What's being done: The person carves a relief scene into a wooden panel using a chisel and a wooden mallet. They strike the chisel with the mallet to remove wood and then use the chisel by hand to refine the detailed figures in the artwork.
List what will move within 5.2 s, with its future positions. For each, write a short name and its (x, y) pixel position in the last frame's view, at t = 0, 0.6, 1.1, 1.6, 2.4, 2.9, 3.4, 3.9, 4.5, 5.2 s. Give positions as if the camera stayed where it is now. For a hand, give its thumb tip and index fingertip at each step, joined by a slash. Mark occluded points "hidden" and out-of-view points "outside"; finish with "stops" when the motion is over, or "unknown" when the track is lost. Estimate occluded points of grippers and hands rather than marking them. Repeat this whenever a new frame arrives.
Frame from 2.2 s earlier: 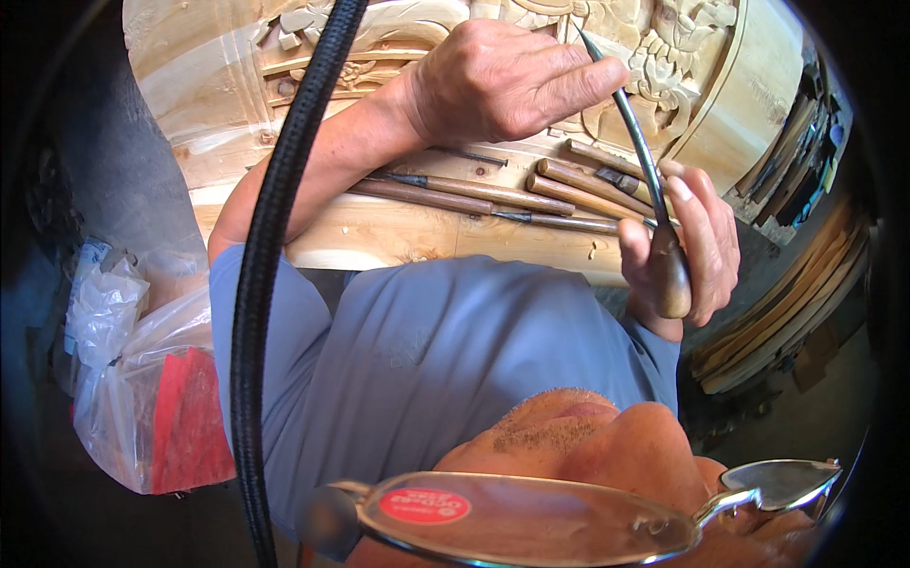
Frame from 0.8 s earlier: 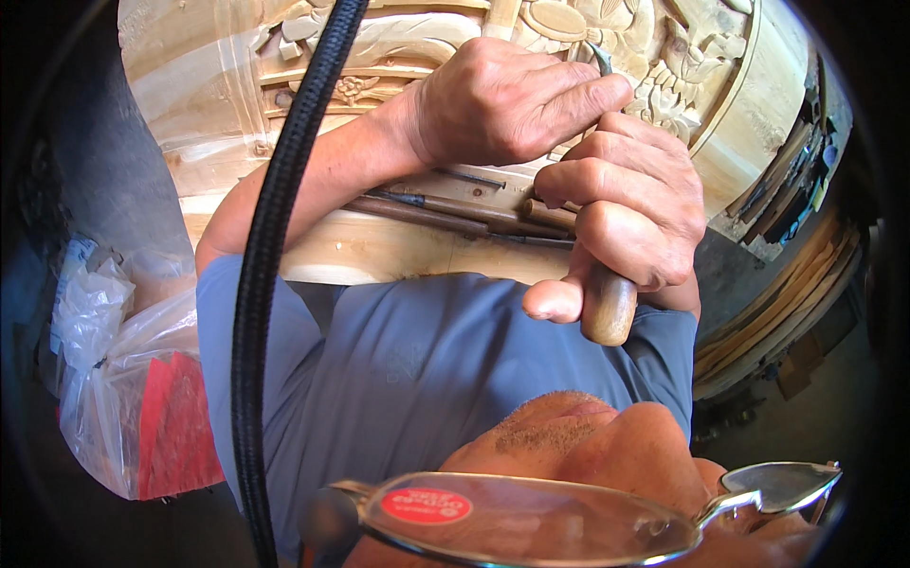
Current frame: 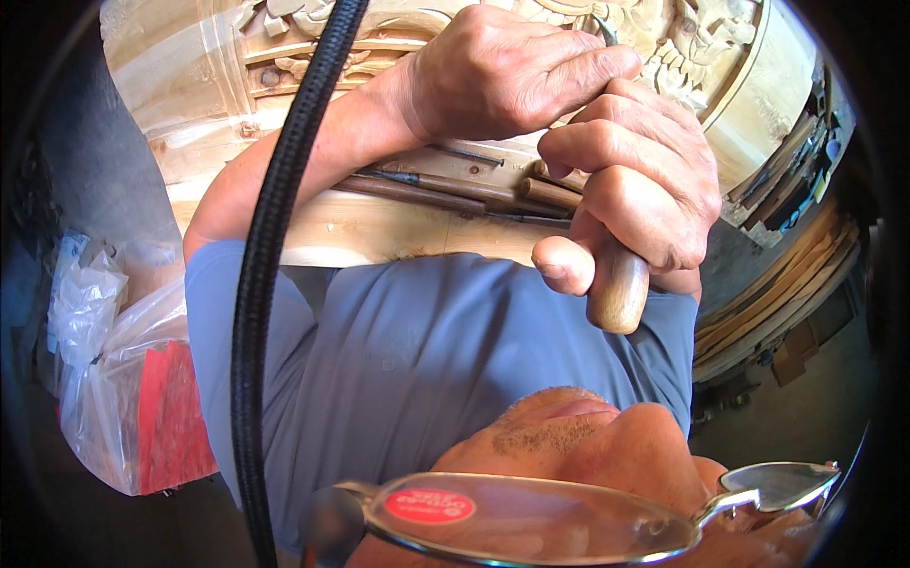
left hand: (594, 68)/(637, 36) (597, 70)/(635, 37) (599, 71)/(635, 38) (601, 66)/(638, 36) (599, 60)/(638, 39) (593, 68)/(627, 54) (585, 82)/(626, 61) (586, 82)/(625, 58) (583, 82)/(624, 61) (590, 66)/(634, 34)
right hand: (535, 259)/(605, 191) (548, 231)/(607, 181) (554, 227)/(604, 180) (554, 224)/(609, 180) (548, 217)/(619, 189) (542, 233)/(618, 190) (537, 225)/(609, 186) (541, 235)/(613, 187) (538, 231)/(613, 189) (532, 217)/(604, 178)

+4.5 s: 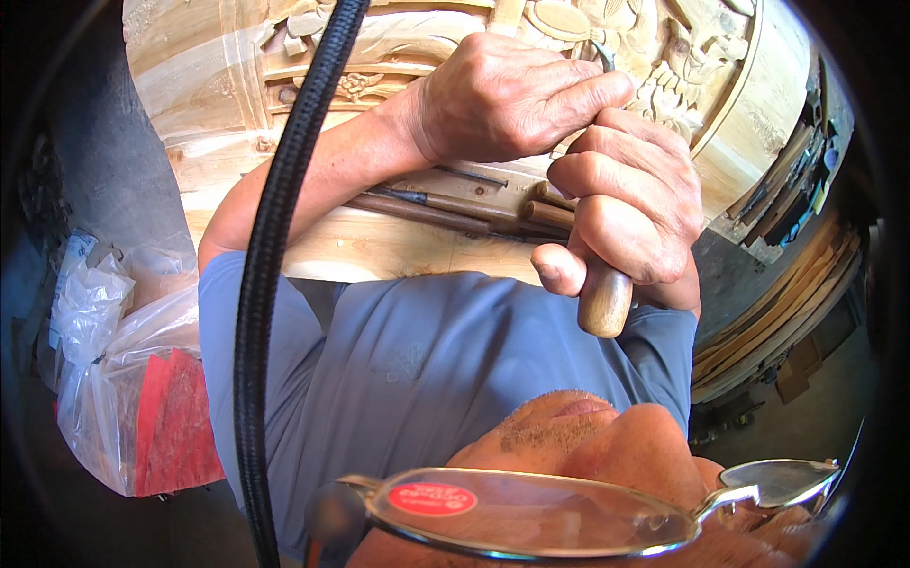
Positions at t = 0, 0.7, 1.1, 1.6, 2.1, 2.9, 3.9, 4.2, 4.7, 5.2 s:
wooden-handled carving chisel: (604, 297) (598, 291) (574, 303) (594, 292) (594, 294) (594, 296) (598, 294) (602, 292) (609, 291) (610, 291)
left hand: (581, 107)/(620, 86) (587, 92)/(628, 60) (582, 113)/(630, 96) (582, 107)/(619, 82) (581, 103)/(623, 82) (589, 91)/(629, 60) (592, 100)/(620, 82) stops
right hand: (532, 253)/(606, 212) (527, 239)/(597, 201) (519, 243)/(576, 210) (531, 228)/(596, 207) (532, 234)/(598, 205) (531, 233)/(592, 198) (534, 226)/(596, 197) (538, 226)/(599, 197) (539, 242)/(594, 195) (538, 234)/(600, 195)

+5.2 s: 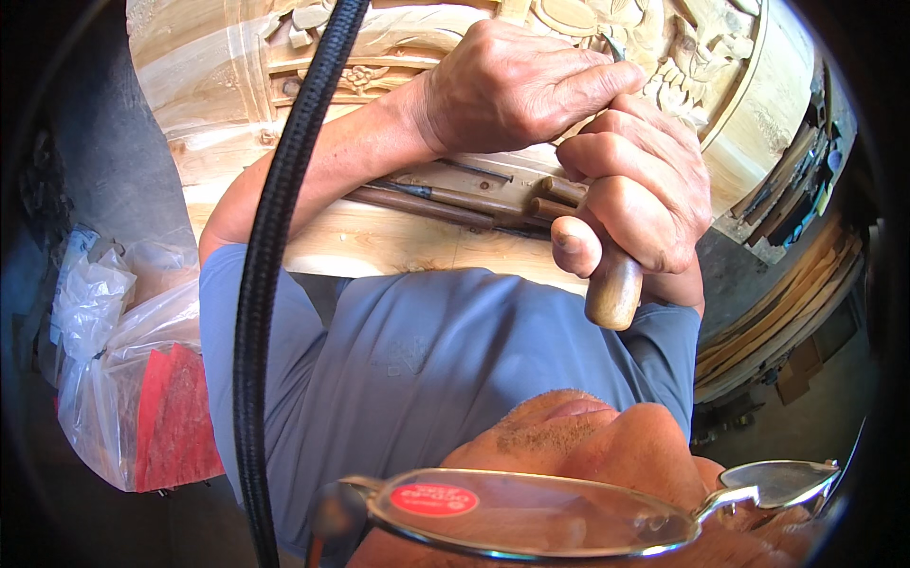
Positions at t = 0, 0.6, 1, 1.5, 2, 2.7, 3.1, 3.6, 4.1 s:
right hand: (544, 229)/(606, 192) (552, 216)/(612, 195) (541, 203)/(609, 199) stops

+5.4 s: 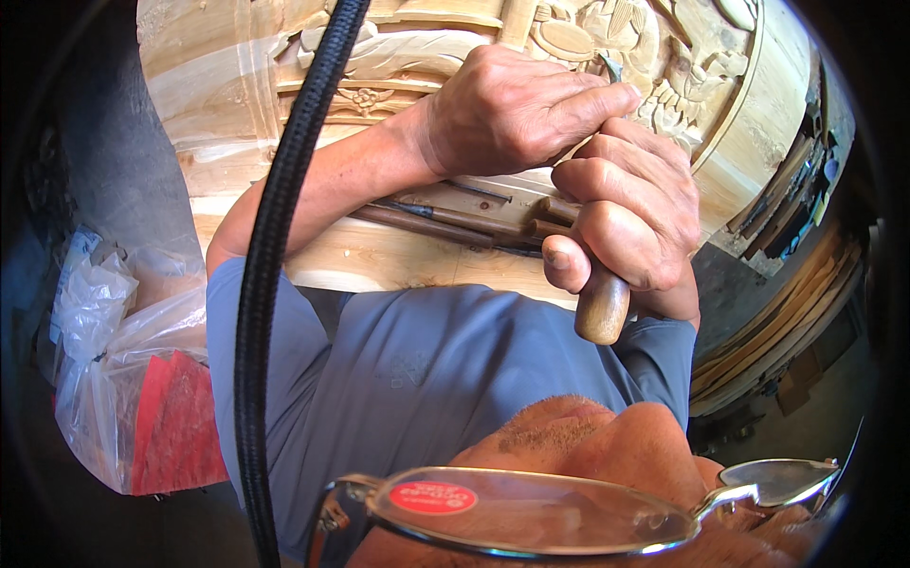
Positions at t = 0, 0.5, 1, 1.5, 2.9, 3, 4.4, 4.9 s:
wooden-handled carving chisel: (601, 304) (622, 304) (612, 302) (604, 302) (655, 196) (655, 196) (659, 183) (661, 182)
left hand: (588, 120)/(627, 98) (589, 119)/(630, 95) (590, 119)/(636, 93) (587, 118)/(635, 95) (576, 133)/(627, 128) (576, 132)/(627, 127) (605, 131)/(629, 115) (606, 124)/(629, 110)
right hand: (544, 235)/(602, 212) (566, 246)/(605, 210) (553, 234)/(611, 213) (547, 229)/(613, 216) (672, 225)/(665, 195) (671, 225)/(664, 194) (669, 203)/(668, 179) (672, 202)/(671, 177)

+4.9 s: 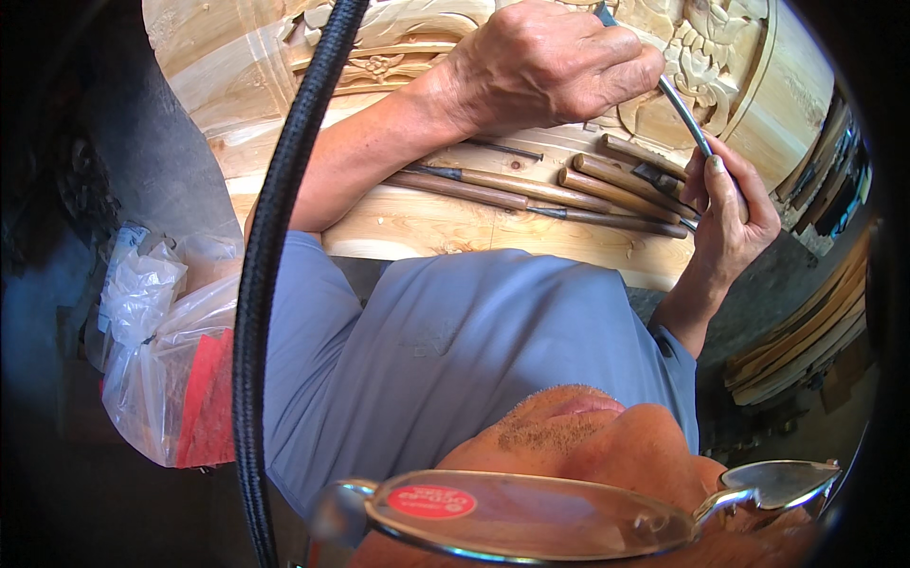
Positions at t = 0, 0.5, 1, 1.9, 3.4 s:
wooden-handled carving chisel: (698, 136) (700, 138) (700, 142) (684, 146) (687, 158)
left hand: (631, 73)/(653, 56) (633, 73)/(654, 56) (624, 69)/(633, 57) (601, 82)/(645, 71) (613, 75)/(647, 62)
right hand: (714, 159)/(710, 132) (714, 162)/(713, 137) (712, 165)/(712, 139) (697, 173)/(695, 144) (685, 186)/(701, 163)

